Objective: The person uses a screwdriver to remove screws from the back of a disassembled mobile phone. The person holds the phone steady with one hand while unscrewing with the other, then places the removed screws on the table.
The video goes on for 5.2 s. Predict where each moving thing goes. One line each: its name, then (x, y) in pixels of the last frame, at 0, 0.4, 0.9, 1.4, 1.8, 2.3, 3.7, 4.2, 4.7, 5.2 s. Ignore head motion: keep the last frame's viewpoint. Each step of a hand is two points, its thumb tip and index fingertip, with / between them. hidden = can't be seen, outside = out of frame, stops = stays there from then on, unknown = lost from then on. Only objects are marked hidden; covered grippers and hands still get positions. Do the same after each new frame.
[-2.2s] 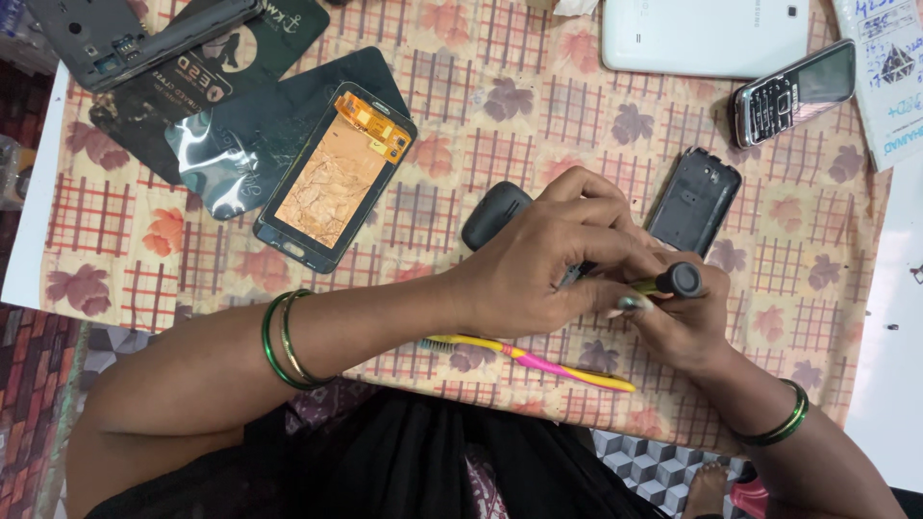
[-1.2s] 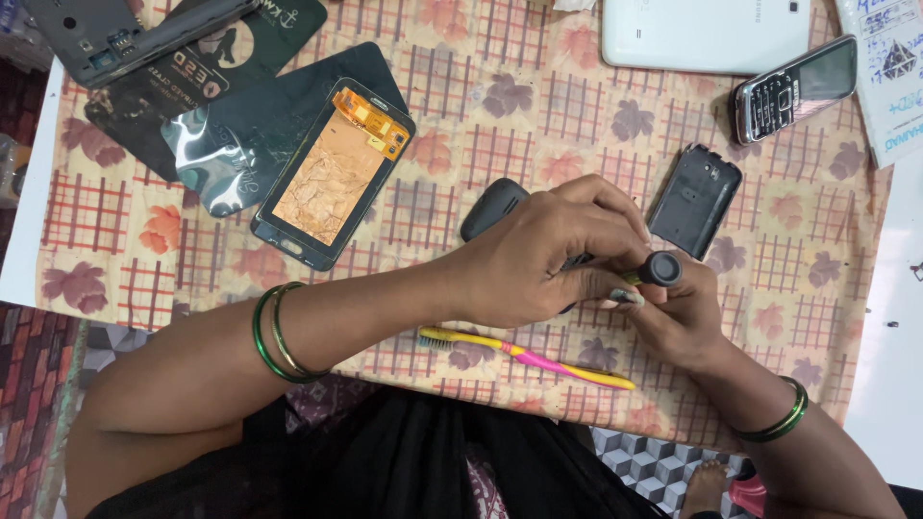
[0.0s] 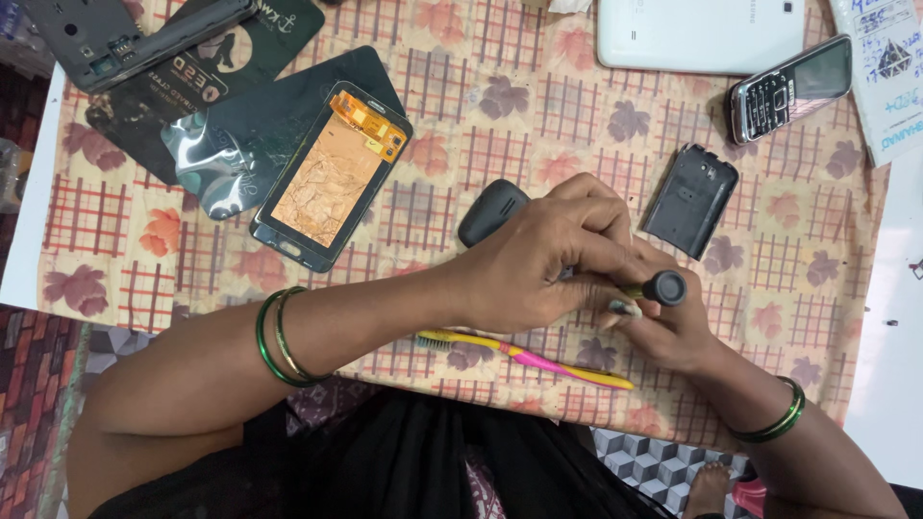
black and yellow-green screwdriver: (636, 290) (659, 259) (796, 241) (710, 275) (697, 271) (683, 289) (675, 283) (649, 271) (635, 274) (652, 264)
black phone with open back: (500, 215) (500, 215) (537, 253) (532, 263) (534, 274) (532, 279) (489, 332) stops
left hand: (608, 294)/(646, 284) (579, 342)/(655, 232) (497, 297)/(547, 211) (517, 315)/(514, 216) (528, 330)/(546, 195) (538, 334)/(530, 226) (660, 301)/(653, 271) (660, 313)/(639, 264) (650, 319)/(651, 276) (653, 287)/(667, 247)
right hand: (595, 312)/(593, 274) (615, 284)/(623, 255) (751, 242)/(744, 229) (659, 280)/(666, 266) (644, 272)/(654, 259) (631, 282)/(646, 268) (647, 294)/(635, 283) (619, 276)/(627, 265) (619, 286)/(617, 268) (636, 277)/(637, 270)

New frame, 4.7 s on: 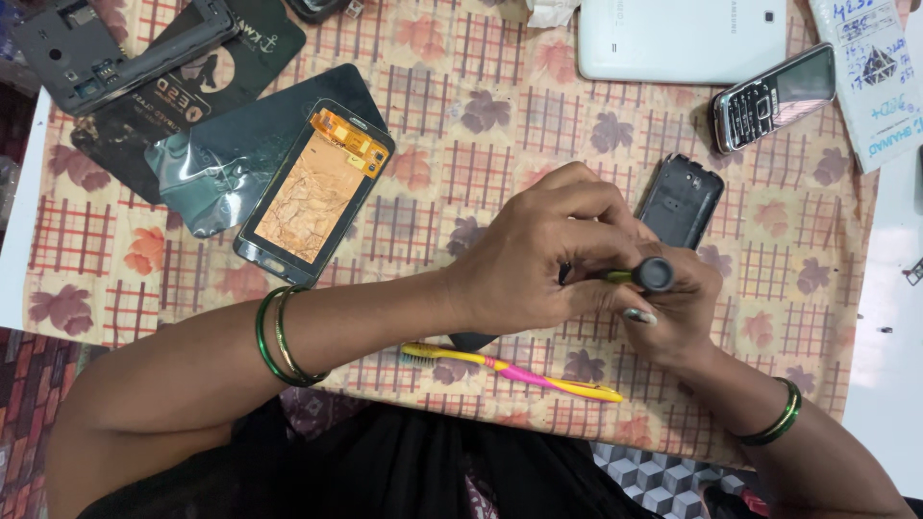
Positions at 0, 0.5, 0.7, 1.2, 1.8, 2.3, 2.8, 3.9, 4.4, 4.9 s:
black and yellow-green screwdriver: (622, 275) (639, 266) (634, 275) (637, 269) (631, 262) (638, 258) stops
left hand: (636, 318)/(635, 277) (638, 288)/(649, 249) (633, 302)/(638, 264) (640, 295)/(645, 262) (632, 292)/(642, 253) (637, 283)/(648, 246) (616, 277)/(641, 251) (627, 278)/(663, 247) stops
right hand: (608, 288)/(606, 271) (625, 280)/(626, 273) (619, 286)/(607, 272) (609, 278)/(625, 265) (605, 278)/(611, 264) (617, 273)/(622, 265) (625, 275)/(627, 270) (629, 269)/(630, 267) stops

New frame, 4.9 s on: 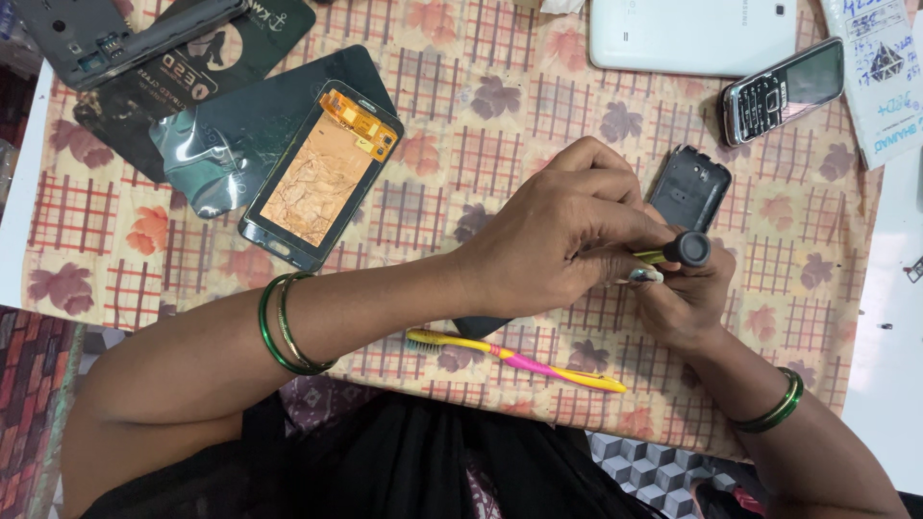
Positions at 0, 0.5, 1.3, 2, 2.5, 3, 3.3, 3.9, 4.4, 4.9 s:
black and yellow-green screwdriver: (653, 257) (643, 257) (645, 258) (642, 242) (641, 231) (641, 247) (644, 243) (669, 252) (657, 257) (650, 236)
left hand: (639, 274)/(669, 242) (655, 288)/(654, 239) (642, 285)/(656, 252) (635, 269)/(644, 238) (635, 253)/(647, 222) (650, 276)/(646, 236) (633, 267)/(665, 250) (641, 271)/(686, 239) (652, 283)/(682, 249) (640, 254)/(654, 226)
right hand: (633, 263)/(636, 266) (627, 269)/(624, 246) (615, 273)/(633, 270) (619, 264)/(617, 251) (622, 260)/(625, 254) (621, 263)/(625, 255) (629, 263)/(639, 277) (638, 261)/(655, 228) (627, 260)/(631, 232) (638, 255)/(632, 260)

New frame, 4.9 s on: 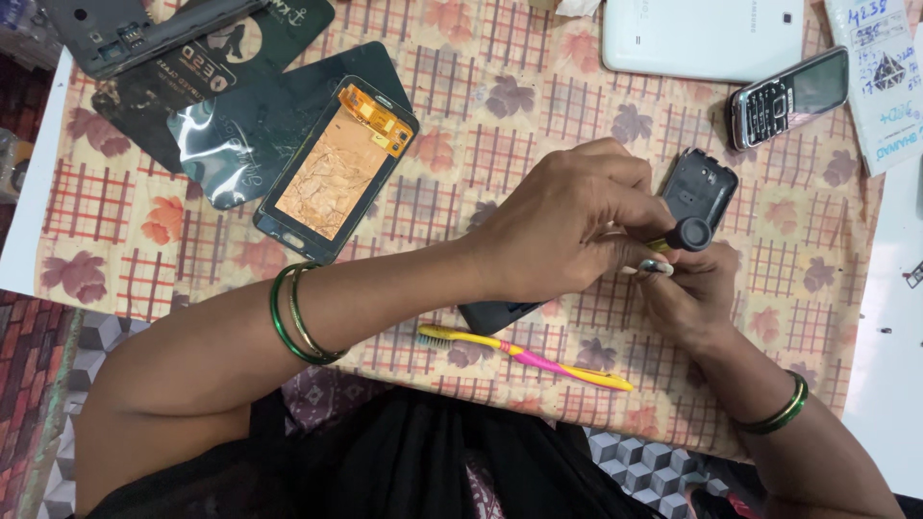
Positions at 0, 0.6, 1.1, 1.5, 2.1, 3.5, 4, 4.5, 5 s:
black and yellow-green screwdriver: (658, 242) (666, 246) (661, 251) (657, 238) (670, 246) (668, 260) (661, 231) (657, 238) (658, 263)
left hand: (650, 260)/(664, 233) (646, 267)/(676, 240) (645, 268)/(667, 246) (642, 256)/(661, 233) (655, 266)/(680, 234) (637, 271)/(684, 248) (643, 246)/(664, 220) (654, 249)/(669, 229) (653, 280)/(687, 251)
right hand: (643, 261)/(638, 266) (632, 267)/(628, 255) (638, 260)/(641, 267) (645, 259)/(639, 274) (622, 266)/(630, 243) (644, 270)/(625, 245) (645, 264)/(640, 264) (634, 265)/(623, 262) (620, 272)/(620, 244)

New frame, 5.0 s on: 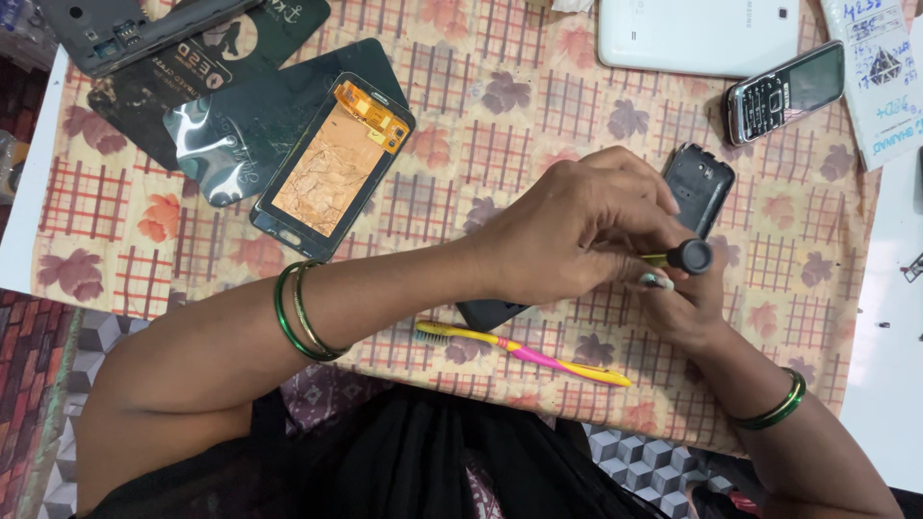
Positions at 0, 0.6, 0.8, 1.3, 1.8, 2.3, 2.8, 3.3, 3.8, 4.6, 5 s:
black and yellow-green screwdriver: (656, 259) (661, 248) (660, 250) (662, 245) (660, 251) (667, 247) (662, 243) (653, 261) (656, 255) (693, 248) (797, 235)
black phone with open back: (495, 310) (495, 310) (495, 310) (495, 310) (495, 310) (495, 310) (495, 310) (495, 310) (495, 310) (495, 310) (541, 274)
left hand: (651, 277)/(684, 247) (655, 262)/(687, 240) (669, 289)/(683, 236) (666, 271)/(680, 232) (670, 281)/(678, 242) (664, 263)/(684, 233) (653, 257)/(674, 226) (657, 286)/(677, 253) (674, 288)/(678, 249) (677, 266)/(702, 228) (569, 282)/(531, 203)
right hand: (618, 269)/(618, 241) (632, 260)/(621, 243) (624, 256)/(634, 246) (630, 258)/(633, 238) (625, 264)/(633, 245) (627, 266)/(630, 235) (630, 259)/(632, 251) (609, 266)/(635, 247) (622, 268)/(638, 248) (669, 262)/(665, 235) (759, 235)/(786, 221)

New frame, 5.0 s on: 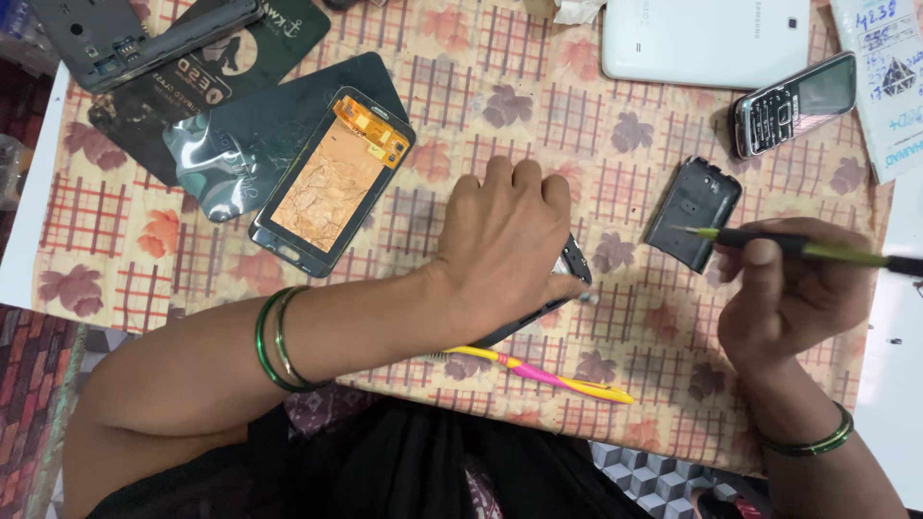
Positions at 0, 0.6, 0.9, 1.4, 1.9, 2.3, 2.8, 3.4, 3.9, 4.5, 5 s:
black and yellow-green screwdriver: (802, 247) (802, 227) (767, 234) (746, 236) (760, 271) (707, 329) (677, 341) stops
black phone with open back: (539, 288) (553, 288) (548, 293) (541, 301) (540, 280) (540, 249) stops
left hand: (569, 293)/(530, 214) (528, 317)/(548, 237) (524, 325)/(564, 240) (505, 318)/(559, 257) (517, 317)/(542, 228) (527, 292)/(524, 203) stops
right hand: (763, 247)/(790, 232) (785, 210)/(791, 214) (749, 221)/(756, 223) (728, 221)/(734, 227) (746, 251)/(758, 247) (683, 309)/(695, 299) (649, 319)/(663, 310) stops

